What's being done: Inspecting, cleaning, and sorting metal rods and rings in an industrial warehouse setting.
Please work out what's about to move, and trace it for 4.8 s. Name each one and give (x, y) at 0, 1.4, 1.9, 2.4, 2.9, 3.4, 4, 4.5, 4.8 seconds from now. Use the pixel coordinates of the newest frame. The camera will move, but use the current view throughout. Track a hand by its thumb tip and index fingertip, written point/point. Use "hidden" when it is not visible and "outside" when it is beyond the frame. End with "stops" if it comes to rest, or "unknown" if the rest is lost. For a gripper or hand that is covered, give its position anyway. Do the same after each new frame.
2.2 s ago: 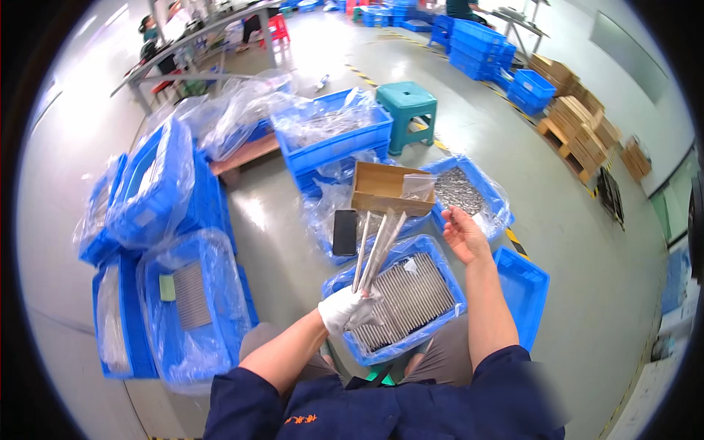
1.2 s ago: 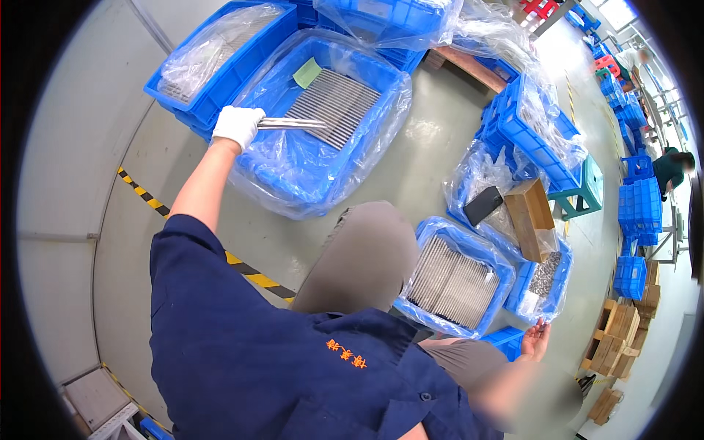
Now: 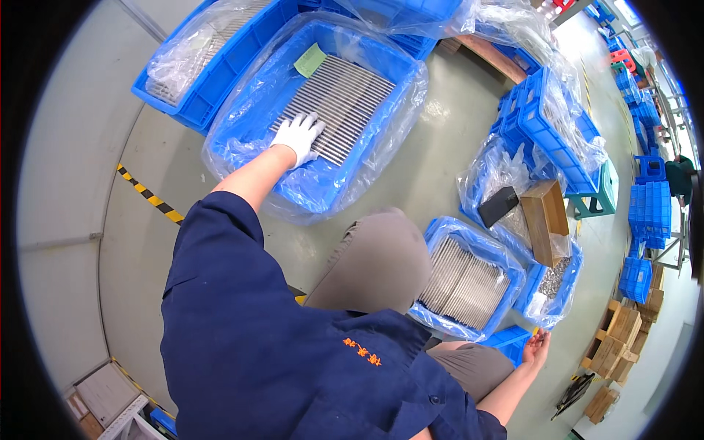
bundle of steel rods: hidden hidden hidden hidden (435, 282) (483, 263) (525, 259) (531, 264) (528, 293)
small metal ring gauge: (539, 337) (571, 326) (566, 344) (566, 341) (558, 339) (566, 310) hidden hidden hidden
left hand: (314, 154)/(323, 122) (497, 260)/(491, 248) (461, 271)/(468, 273) (462, 271)/(461, 270) (438, 269)/(435, 266) (470, 267)/(465, 255) (520, 281)/(516, 279) (523, 283)/(520, 282) (524, 311)/(511, 314)
right hand: (549, 332)/(545, 330) (576, 329)/(575, 320) (571, 349)/(571, 337) (571, 346)/(571, 334) (563, 340)/(563, 334) (571, 312)/(571, 307) (557, 285)/(553, 272) (576, 314)/(571, 313) (553, 289)/(542, 285)

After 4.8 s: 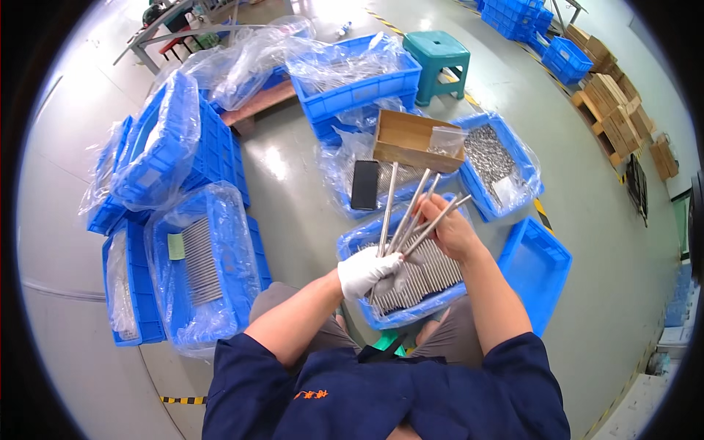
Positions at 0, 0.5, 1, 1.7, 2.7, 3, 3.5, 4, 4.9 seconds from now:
bundle of steel rods: (400, 234) (379, 219) (364, 224) (427, 294) (377, 245) (391, 262) (377, 236) (377, 226) (365, 198)
left hand: (404, 256)/(416, 262) (390, 245)/(398, 247) (375, 233)/(382, 240) (431, 326)/(425, 329) (396, 269)/(392, 279) (400, 277)/(408, 284) (390, 260)/(389, 270) (390, 256)/(386, 268) (364, 227)/(362, 246)
right hand: (422, 200)/(414, 210) (463, 183)/(462, 188) (356, 283)/(361, 261) (432, 188)/(404, 210) (392, 224)/(377, 218) (383, 227)/(383, 240) (398, 186)/(393, 189) unknown

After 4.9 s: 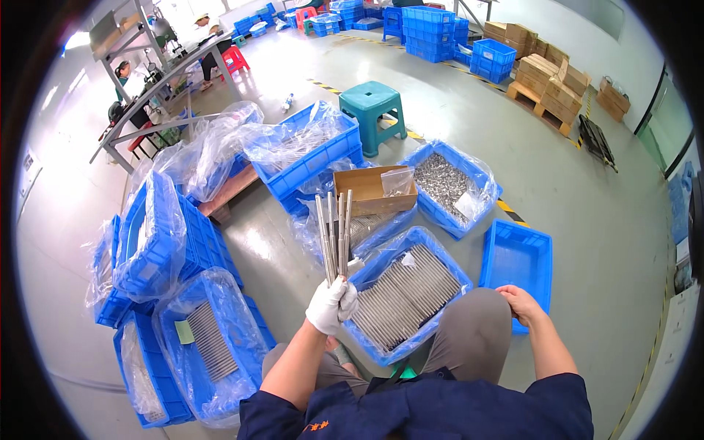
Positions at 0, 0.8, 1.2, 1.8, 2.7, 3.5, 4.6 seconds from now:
bundle of steel rods: (336, 251) (337, 252) (350, 258) (353, 266) (364, 271) (365, 273) (376, 283)
small metal ring gauge: hidden hidden (404, 216) (405, 218) (404, 225) (421, 206) (410, 215)
left hand: (340, 274)/(344, 290) (343, 276)/(347, 271) (354, 282)/(358, 286) (361, 283)/(366, 289) (364, 297)/(365, 304) (358, 291)/(358, 303) (365, 296)/(367, 315)
right hand: (498, 294)/(494, 295) (380, 280)/(361, 277) (404, 217)/(392, 208) (399, 223)/(392, 208) (410, 220)/(395, 217) (416, 209)/(407, 207) (409, 214)/(400, 213)

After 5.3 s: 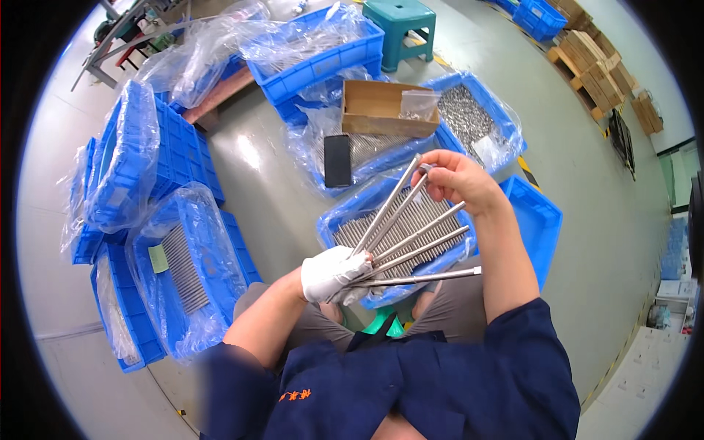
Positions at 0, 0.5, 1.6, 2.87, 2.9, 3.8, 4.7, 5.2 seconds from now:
small metal ring gauge: (426, 169) (427, 170) (430, 172) (431, 152) (426, 158) (427, 168) (455, 147) (428, 166)
left hand: (375, 258)/(367, 287) (377, 260)/(368, 290) (372, 265)/(368, 293) (370, 259)/(363, 292) (369, 259)/(363, 292) (371, 268)/(369, 294) (377, 268)/(370, 294) (373, 257)/(365, 264)
right hand: (429, 171)/(415, 163) (430, 173)/(418, 164) (434, 173)/(418, 164) (440, 151)/(424, 142) (437, 153)/(420, 145) (436, 166)/(418, 157) (450, 146)/(433, 145) (435, 161)/(416, 158)

